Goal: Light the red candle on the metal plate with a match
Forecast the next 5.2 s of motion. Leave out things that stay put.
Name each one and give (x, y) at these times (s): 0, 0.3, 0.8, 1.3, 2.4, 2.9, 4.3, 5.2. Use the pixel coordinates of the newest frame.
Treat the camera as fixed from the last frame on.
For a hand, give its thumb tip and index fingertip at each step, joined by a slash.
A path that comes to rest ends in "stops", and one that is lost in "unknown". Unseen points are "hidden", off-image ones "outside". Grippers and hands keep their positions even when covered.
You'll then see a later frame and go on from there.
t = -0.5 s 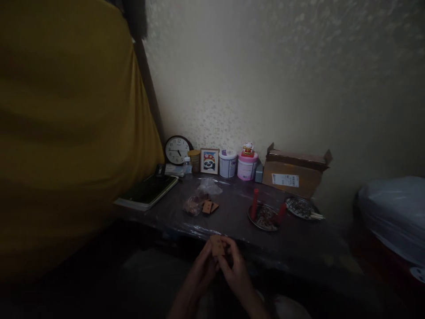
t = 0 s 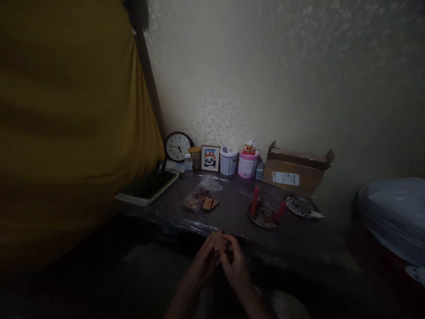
small brown matchbox: (218, 244) (219, 243) (217, 245) (224, 255) (222, 255) (222, 259) (225, 260) (223, 254)
left hand: (213, 240)/(220, 234) (214, 241)/(220, 234) (212, 242)/(220, 237) (218, 247)/(229, 245) (218, 247)/(228, 251) (219, 247)/(230, 252) (221, 250)/(231, 247) (218, 250)/(224, 236)
right hand: (221, 249)/(221, 238) (222, 250)/(222, 237) (231, 243)/(230, 233) (232, 240)/(232, 245) (232, 244)/(228, 246) (233, 247)/(230, 250) (237, 250)/(234, 254) (239, 242)/(239, 244)

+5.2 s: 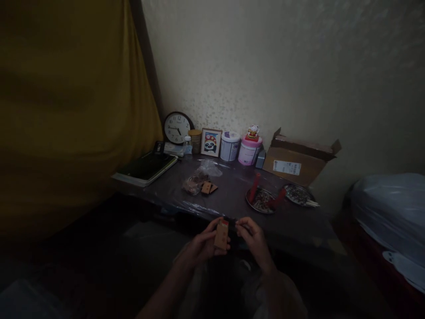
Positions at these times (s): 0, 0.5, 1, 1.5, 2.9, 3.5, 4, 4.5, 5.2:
small brown matchbox: (221, 235) (217, 229) (217, 227) (217, 226) (221, 231) (219, 231) (217, 234) (220, 229) (225, 225)
wooden matchstick: (237, 224) hidden hidden hidden (228, 228) (234, 232) (241, 234) (242, 227) (232, 225)
left hand: (216, 231)/(222, 218) (212, 225)/(217, 217) (212, 224)/(217, 218) (212, 224)/(216, 218) (215, 229)/(220, 224) (212, 231)/(218, 226) (211, 233)/(216, 228) (207, 237)/(214, 227) (217, 230)/(221, 222)
right hand: (237, 224)/(237, 226) (226, 233)/(227, 236) (225, 234)/(224, 237) (224, 236)/(223, 238) (231, 225)/(234, 215) (238, 225)/(239, 218) (249, 234)/(248, 229) (251, 226)/(249, 224) (239, 231)/(235, 226)

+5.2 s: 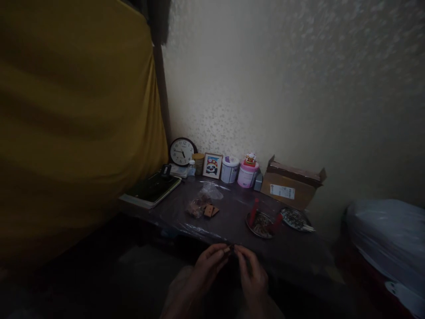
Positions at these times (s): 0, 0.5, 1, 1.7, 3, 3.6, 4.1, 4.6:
small brown matchbox: (228, 250) (228, 250) (229, 252) (228, 251) (231, 243) (233, 241) (230, 244) (219, 247)
wooden matchstick: (234, 250) (234, 252) (235, 252) (234, 251) (236, 243) (239, 243) (252, 234) (255, 231)
left hand: (221, 254)/(223, 246) (222, 256)/(224, 247) (221, 258)/(223, 247) (220, 255)/(223, 247) (227, 245)/(228, 241) (228, 243)/(228, 240) (228, 245)/(229, 242) (214, 246)/(220, 243)
right hand: (240, 256)/(237, 250) (241, 256)/(237, 251) (241, 257)/(237, 252) (242, 256)/(237, 252) (244, 250)/(240, 246) (246, 248)/(243, 245) (257, 238)/(254, 236) (262, 233)/(259, 235)

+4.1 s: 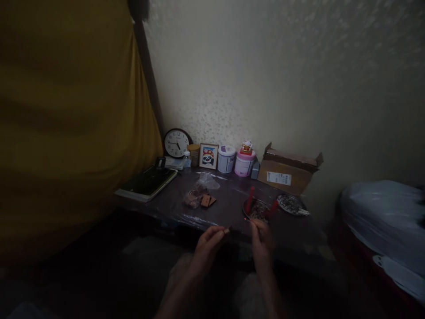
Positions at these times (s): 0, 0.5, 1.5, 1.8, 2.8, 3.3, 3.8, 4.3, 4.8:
small brown matchbox: (226, 231) (216, 234) (211, 241) stops
wooden matchstick: (248, 221) (252, 218) (257, 212) (257, 209) (258, 203) (259, 198) (259, 189) stops
left hand: (224, 232)/(225, 229) (211, 234)/(217, 231) (205, 240)/(211, 237) stops
right hand: (253, 224)/(251, 222) (258, 220)/(255, 222) (263, 213)/(261, 214) (263, 211)/(261, 212) (264, 203)/(264, 204) (265, 199)/(265, 200) (264, 191)/(265, 193) stops

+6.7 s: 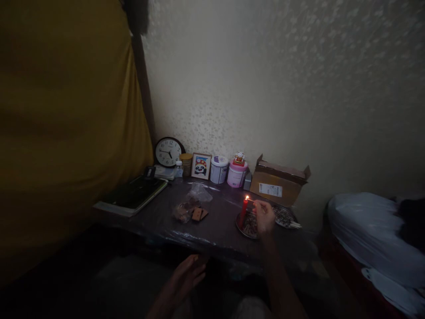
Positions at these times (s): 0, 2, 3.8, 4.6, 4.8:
small brown matchbox: (201, 260) (200, 261) (209, 259) (212, 259) (212, 261)
wooden matchstick: (251, 200) (268, 226) (295, 223) hidden hidden
left hand: (192, 260)/(200, 255) (193, 260)/(200, 254) (198, 257)/(207, 253) (202, 259)/(210, 255) (204, 260)/(210, 256)
right hand: (256, 200)/(256, 203) (277, 231)/(277, 234) (298, 217)/(300, 216) (296, 237)/(291, 238) (249, 251)/(244, 255)

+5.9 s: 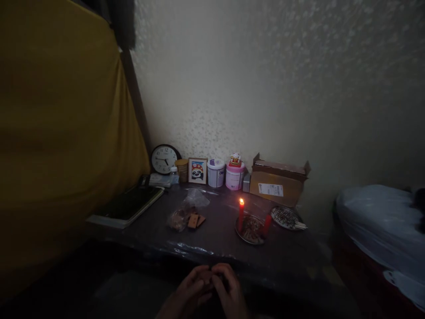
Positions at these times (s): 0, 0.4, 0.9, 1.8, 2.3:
right hand: (214, 275)/(211, 277) (209, 282)/(208, 277) stops

